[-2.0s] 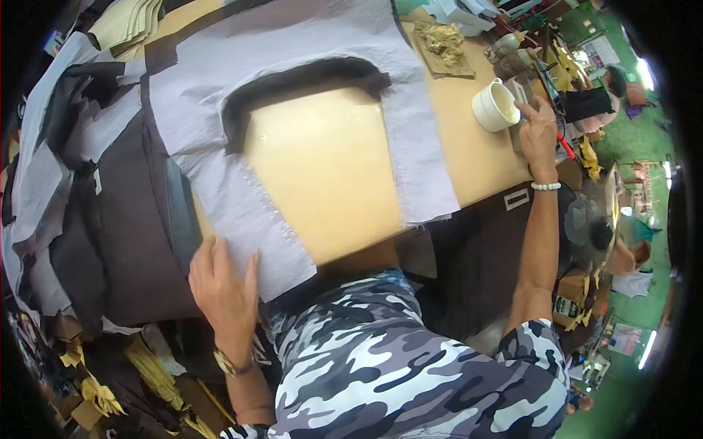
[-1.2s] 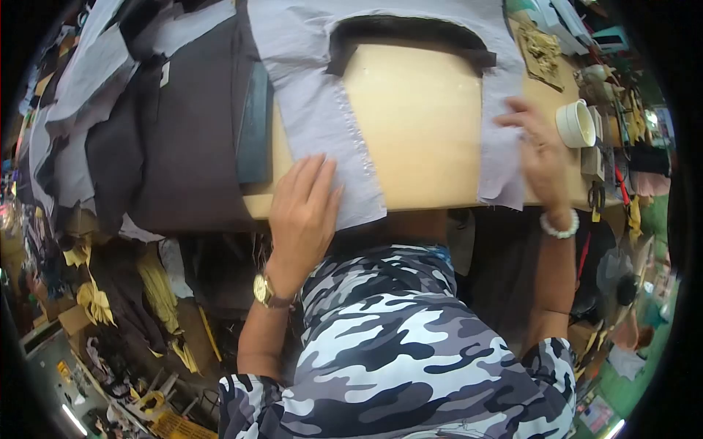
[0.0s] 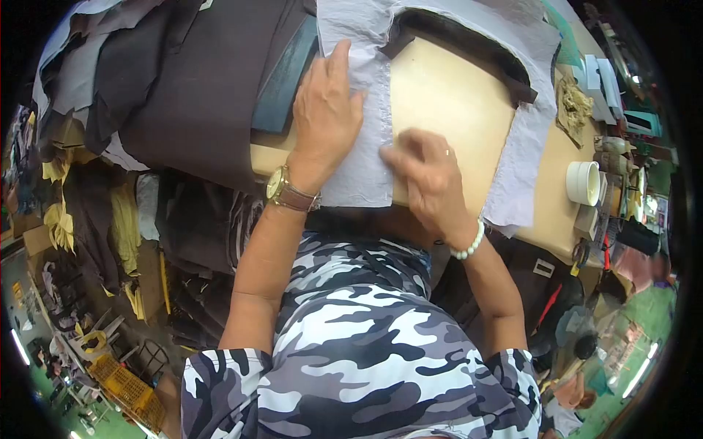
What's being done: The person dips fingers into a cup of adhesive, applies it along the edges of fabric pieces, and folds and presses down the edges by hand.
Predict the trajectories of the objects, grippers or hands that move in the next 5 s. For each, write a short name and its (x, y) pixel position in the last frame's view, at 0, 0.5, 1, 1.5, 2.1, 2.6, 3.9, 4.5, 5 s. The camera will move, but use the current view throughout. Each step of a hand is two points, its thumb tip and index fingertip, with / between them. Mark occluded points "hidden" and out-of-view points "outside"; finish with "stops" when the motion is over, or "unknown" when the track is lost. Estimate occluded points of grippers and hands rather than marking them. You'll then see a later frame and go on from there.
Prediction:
U-shaped lavender and dark brown fabric piece: (368, 27) (385, 18) (383, 23) (459, 12) (444, 26) (451, 19) (91, 66) stops
lavender and dark brown fabric piece with pocket: hidden hidden hidden hidden hidden hidden (189, 213) (173, 204) (141, 3)
left hand: (360, 89)/(344, 44) (357, 51)/(363, 16) (349, 51)/(355, 19) outside outside outside (204, 201)/(195, 214) (164, 237)/(172, 237) (306, 2)/outside
right hand: (409, 168)/(388, 154) (411, 151)/(387, 132) (392, 175)/(374, 150) (565, 113)/(577, 91) (561, 198)/(568, 187) (568, 199)/(570, 188) (446, 117)/(485, 101) (441, 116)/(481, 96) (496, 143)/(538, 136)

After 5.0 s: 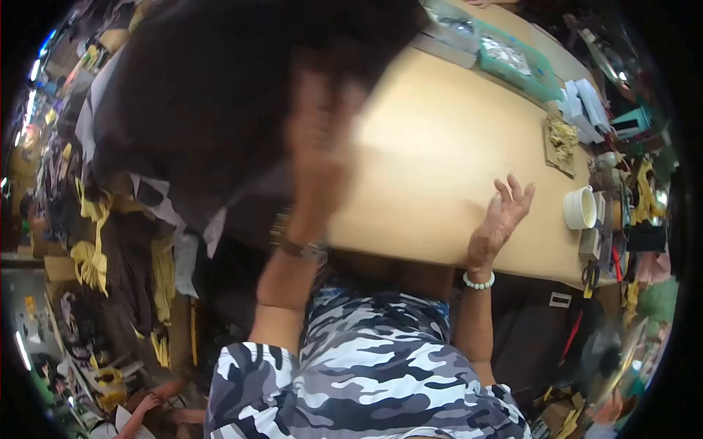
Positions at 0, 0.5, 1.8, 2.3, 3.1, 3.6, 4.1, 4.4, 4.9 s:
lavender and dark brown fabric piece with pocket: (225, 93) (432, 163) (373, 151) (398, 136) (487, 197) (443, 134) (452, 124) (467, 123) (478, 97)
left hand: (353, 113)/(342, 73) (413, 145)/(396, 115) (285, 107)/(266, 105) (321, 62)/(312, 61) unknown
right hand: (496, 197)/(530, 182) (542, 191)/(562, 191) (451, 123)/(456, 82) (505, 117)/(499, 76) (641, 169)/(650, 131) (565, 75)/(564, 45) (525, 221)/(553, 204) (523, 231)/(556, 204) (502, 262)/(546, 237)

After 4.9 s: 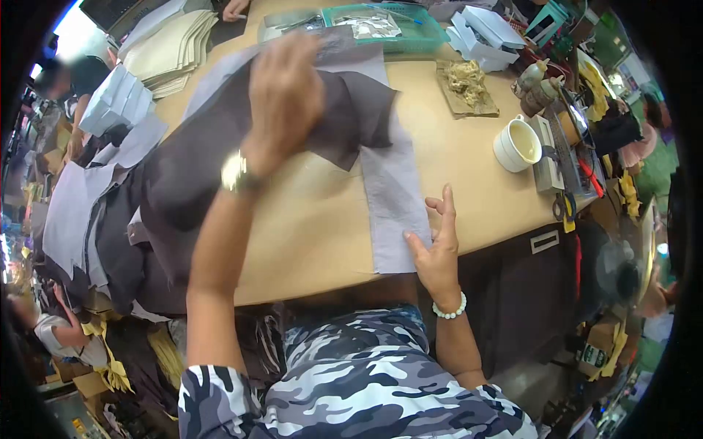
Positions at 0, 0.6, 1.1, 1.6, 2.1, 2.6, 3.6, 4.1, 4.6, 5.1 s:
lavender and dark brown fabric piece with pocket: (269, 110) (278, 117) (281, 106) (281, 108) (285, 110) (302, 107) (284, 114) (286, 122) (282, 135) (282, 135)
left hand: (309, 73)/(324, 44) (384, 116)/(385, 140) (353, 94)/(364, 125) (375, 144)/(379, 132) (392, 109)/(389, 103) (373, 117)/(374, 109) (374, 162)/(365, 158) (383, 184)/(381, 183) (386, 212)/(389, 206) (387, 221)/(390, 214)
right hand: (410, 234)/(448, 186) (420, 216)/(468, 172) (418, 233)/(444, 191) (390, 182)/(390, 134) (381, 214)/(387, 171) (539, 174)/(538, 146) (446, 145)/(413, 110) (406, 161)/(383, 144) (394, 163)/(370, 152) (389, 166)/(370, 155)

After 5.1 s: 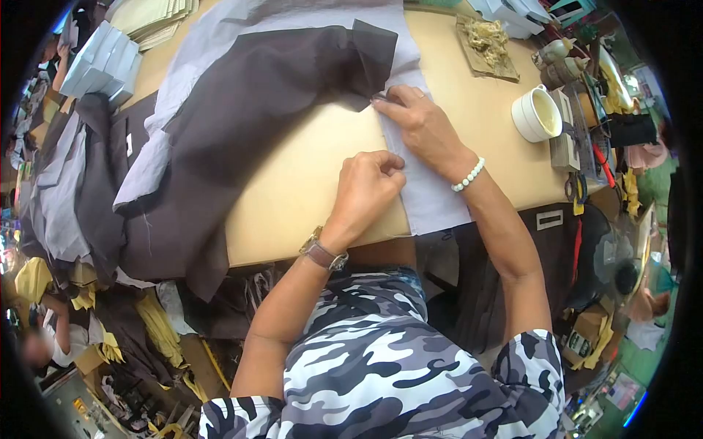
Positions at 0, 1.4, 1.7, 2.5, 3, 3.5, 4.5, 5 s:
lavender and dark brown fabric piece with pocket: (275, 75) (275, 75) (275, 75) (275, 75) (290, 57) (277, 60) (259, 80) (254, 85)
left hand: (396, 176)/(399, 168) (398, 184)/(398, 176) (405, 223)/(402, 209) (393, 215)/(395, 197) (350, 67)/(323, 55) (376, 152)/(377, 128) (410, 259)/(411, 227) (405, 265)/(411, 233)
right hand: (401, 115)/(380, 101) (413, 146)/(394, 135) (413, 190)/(402, 176) (530, 141)/(514, 120) (566, 136)/(557, 120) (485, 126)/(457, 110) (391, 188)/(366, 184) (386, 196)/(364, 180)

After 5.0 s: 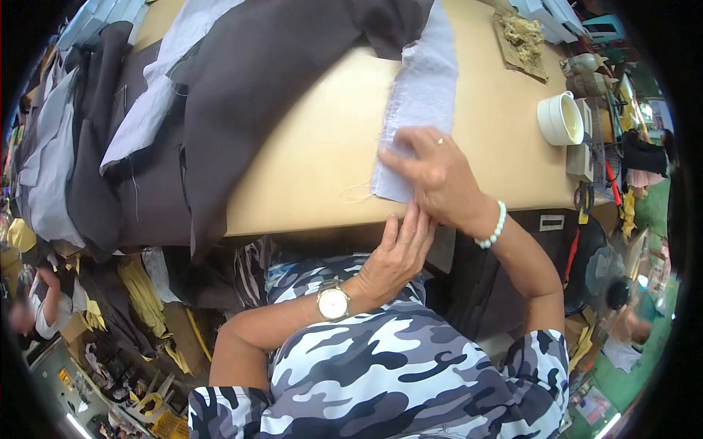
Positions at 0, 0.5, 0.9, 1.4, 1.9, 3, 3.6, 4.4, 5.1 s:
lavender and dark brown fabric piece with pocket: (280, 33) (280, 33) (280, 33) (288, 12) (291, 16) (327, 61) (307, 43) outside (334, 31)
left hand: (416, 249)/(426, 215) (412, 252)/(418, 224) (415, 250)/(423, 220) (437, 250)/(445, 207) (193, 70)/(161, 57) (156, 149)/(141, 149) (25, 180)/(62, 123) outside (226, 51)/(229, 49)
right hand: (410, 173)/(389, 153) (402, 209)/(392, 184) (403, 193)/(388, 165) (454, 114)/(454, 90) (441, 72)/(465, 38) (277, 116)/(261, 37) unknown

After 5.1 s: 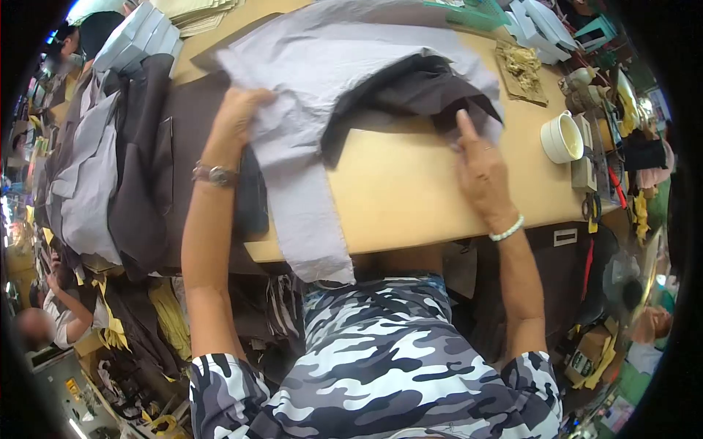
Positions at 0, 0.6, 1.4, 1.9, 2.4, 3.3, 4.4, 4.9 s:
lavender and dark brown fabric piece with pocket: (357, 77) (374, 69) (366, 75) (375, 69) stops
left hand: (264, 96)/(266, 94) (304, 71)/(288, 62) (335, 143)/(356, 107) (344, 139)/(357, 93) (338, 147)/(347, 87) (332, 117)/(346, 90) stops
right hand: (465, 157)/(463, 113) (352, 145)/(390, 87) (381, 168)/(407, 111) (557, 162)/(568, 131) (587, 160)/(581, 144) (363, 154)/(349, 124) (361, 145)/(347, 123) (365, 137)/(350, 122)

